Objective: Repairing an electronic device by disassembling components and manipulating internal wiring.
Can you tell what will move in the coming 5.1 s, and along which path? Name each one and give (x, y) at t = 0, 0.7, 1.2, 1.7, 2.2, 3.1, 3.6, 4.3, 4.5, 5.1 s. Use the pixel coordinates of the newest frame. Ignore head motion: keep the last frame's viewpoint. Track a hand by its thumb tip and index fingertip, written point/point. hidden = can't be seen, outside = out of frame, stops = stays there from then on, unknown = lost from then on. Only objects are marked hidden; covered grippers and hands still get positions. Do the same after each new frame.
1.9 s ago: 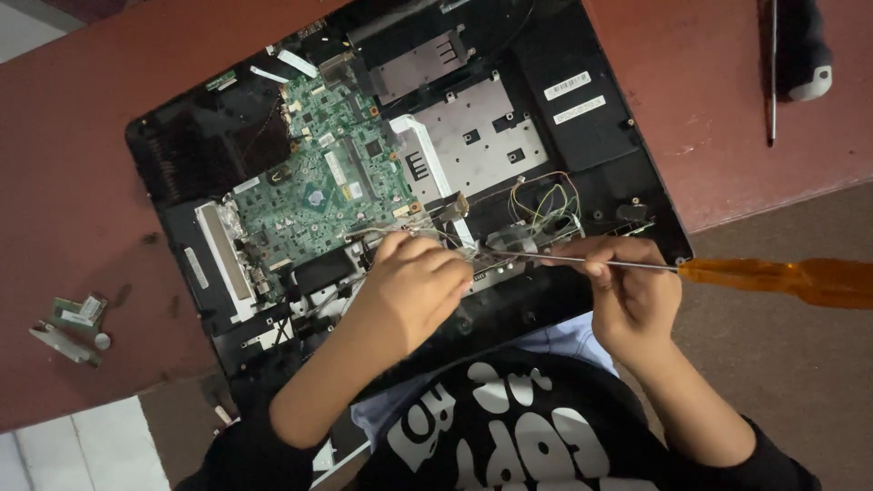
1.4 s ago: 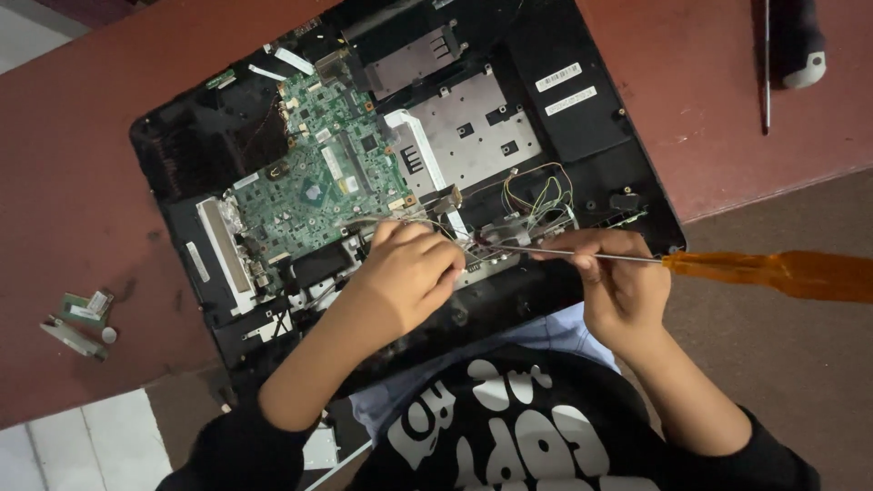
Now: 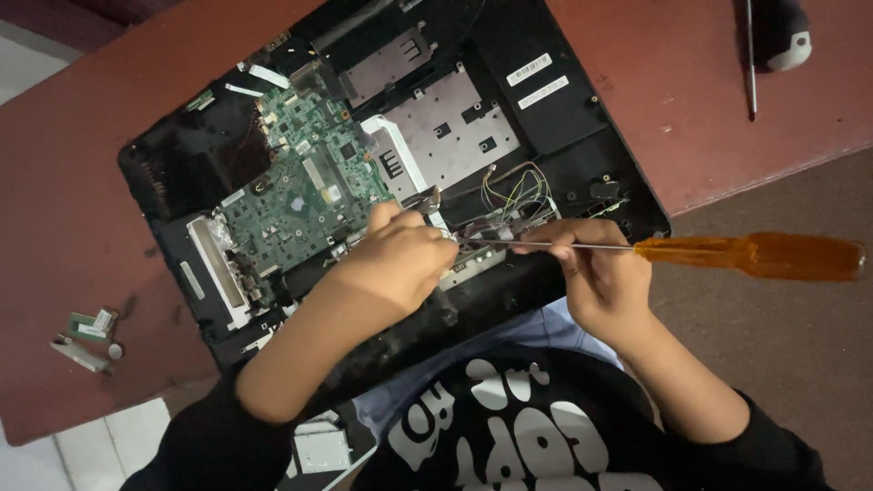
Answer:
orange-handled screwdriver: (657, 250) (654, 248) (648, 248) (646, 246) (644, 246) (575, 275) (535, 290) (540, 280) (534, 285) (592, 216)
bundle of thin multicolored wires: (501, 211) (501, 209) (501, 216) (503, 214) (505, 211) (488, 236) stops
left hand: (438, 278)/(435, 275) (448, 274)/(441, 273) (447, 279)/(453, 273) (423, 295)/(449, 270) (425, 287)/(440, 271) (414, 266)/(421, 251) (293, 344)/(305, 313) (251, 392)/(215, 363) (252, 392)/(226, 355) (261, 393)/(232, 350)
right hand: (555, 241)/(555, 244) (551, 242)/(551, 245) (545, 242)/(551, 245) (548, 243)/(553, 244) (550, 240)/(553, 244) (705, 329)/(673, 297) (608, 327)/(564, 292) (613, 312)/(583, 284) (609, 306)/(574, 288) (644, 268)/(629, 251)

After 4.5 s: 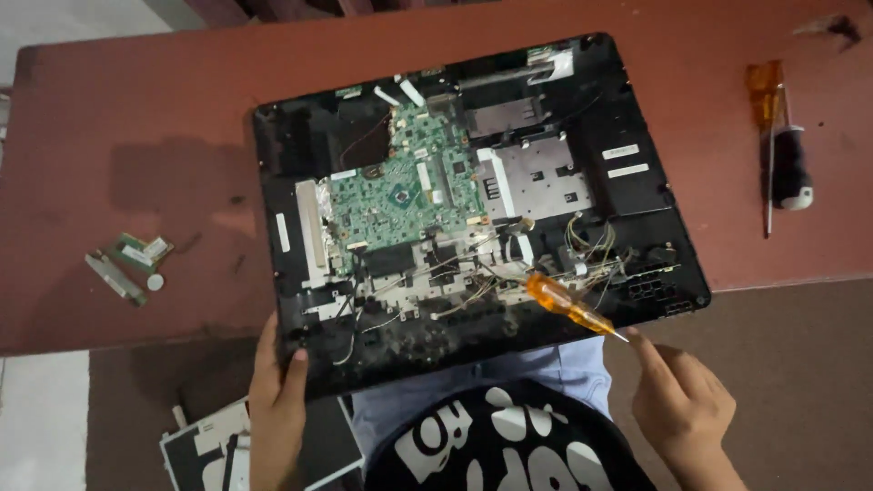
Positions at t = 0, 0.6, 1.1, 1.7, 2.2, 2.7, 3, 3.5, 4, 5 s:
orange-handled screwdriver: (595, 322) (655, 276) (602, 331) (584, 314) (675, 266) (678, 237) (686, 233) (682, 237) (698, 239) (694, 247)
bundle of thin multicolored wires: (570, 266) (570, 266) (570, 266) (570, 266) (570, 266) (570, 266) (570, 266) (570, 266) (565, 272) (555, 252)
left hand: (302, 359)/(282, 317) (305, 364)/(286, 314) (300, 358)/(278, 311) (298, 355)/(278, 310) (300, 357)/(279, 312) (297, 362)/(281, 313) (296, 363)/(280, 316) (304, 358)/(266, 315) (496, 272)/(491, 267) (505, 220)/(510, 206)
right hand: (658, 352)/(636, 329) (691, 327)/(685, 309) (674, 360)/(653, 342) (658, 354)/(635, 321) (701, 315)/(705, 299) (696, 296)/(713, 268) (697, 290)/(719, 261) (697, 288)/(718, 263) (700, 291)/(712, 271) (698, 295)/(710, 273)

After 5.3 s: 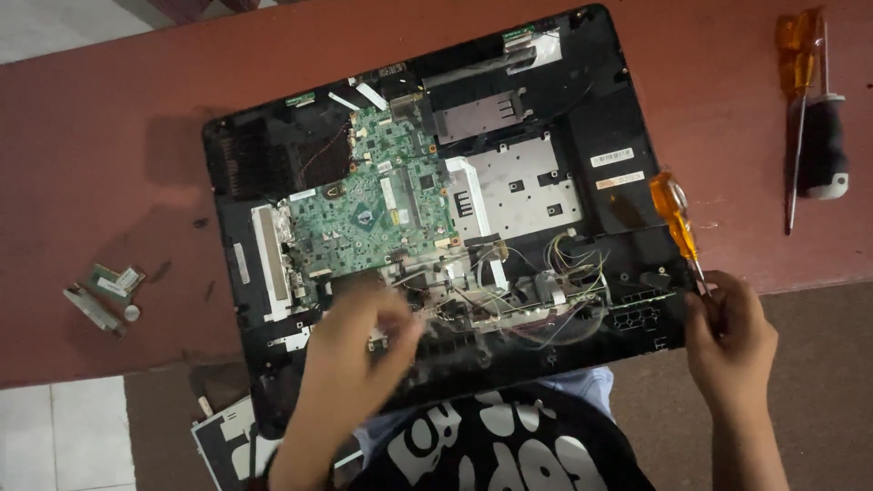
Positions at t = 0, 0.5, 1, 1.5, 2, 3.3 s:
orange-handled screwdriver: (687, 247) (685, 250) (687, 247) (593, 253) (415, 199) hidden
open black computer chassis with green motherboard: (443, 211) (441, 217) (442, 215) (430, 225) stops
bundle of thin multicolored wires: (525, 297) (510, 305) (392, 360) (422, 354) (415, 353) (548, 259)
left hand: (421, 316)/(407, 318) (405, 330)/(396, 311) (303, 459)/(315, 459) (370, 411)/(379, 396) (373, 405)/(381, 391) (417, 328)/(425, 301)
right hand: (692, 304)/(707, 279) (690, 303)/(705, 280) (694, 304)/(707, 279) (605, 271)/(604, 259) (450, 224)/(466, 235) (815, 199)/(806, 206)

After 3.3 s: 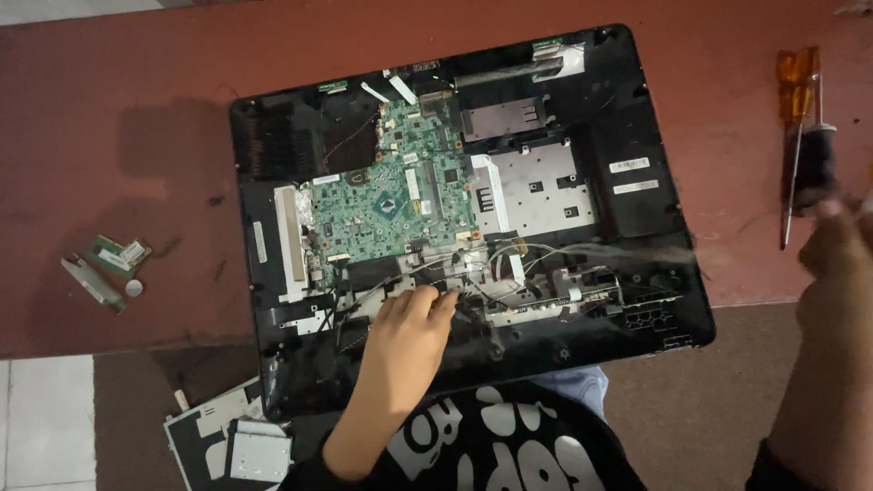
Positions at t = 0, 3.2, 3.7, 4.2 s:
orange-handled screwdriver: hidden (702, 133) (746, 135) (746, 135)
right hand: (828, 209)/(817, 216) (667, 225)/(721, 181) (722, 270)/(728, 239) outside

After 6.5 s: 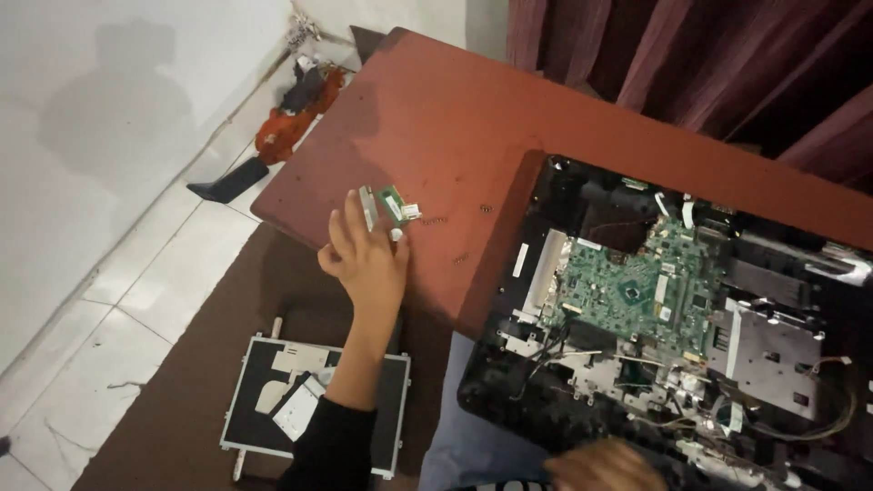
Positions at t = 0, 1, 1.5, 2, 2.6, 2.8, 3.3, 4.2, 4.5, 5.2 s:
silver coin cell battery: (397, 235) (581, 267) hidden hidden (592, 275) (590, 274) (592, 277) hidden hidden hidden
left hand: (402, 233)/(382, 218) (587, 268)/(582, 257) (591, 261)/(598, 260) (592, 270)/(597, 264) (591, 272)/(594, 260) (593, 272)/(596, 258) (593, 277)/(595, 261) (595, 267)/(608, 253) (612, 252)/(619, 243) (629, 245)/(622, 244)

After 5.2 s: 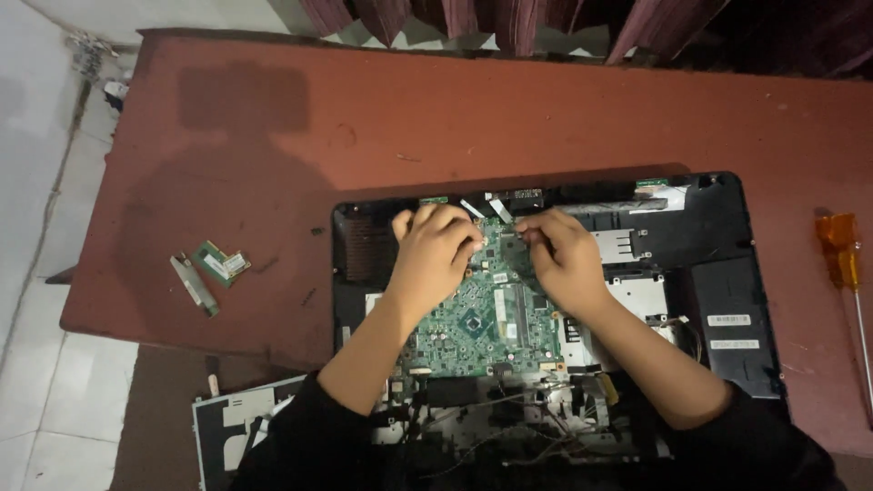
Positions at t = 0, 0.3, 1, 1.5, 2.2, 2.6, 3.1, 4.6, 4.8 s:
green RAM module: (216, 263) (216, 263) (216, 263) (216, 263) (218, 258) (200, 260) (427, 326) (512, 314) (512, 318)
left hand: (481, 244)/(474, 245) (481, 245)/(475, 240) (429, 277)/(431, 263) (224, 306)/(184, 279) (239, 285)/(185, 229) (227, 288)/(157, 219) (417, 355)/(419, 249) (496, 346)/(508, 291) (499, 352)/(505, 296)
right hand: (539, 235)/(519, 233) (537, 236)/(519, 236) (537, 241)/(525, 237) (531, 246)/(518, 239) (520, 238)/(514, 232) (523, 231)/(513, 228) (507, 344)/(485, 314) (545, 325)/(530, 315) (545, 328)/(530, 316)

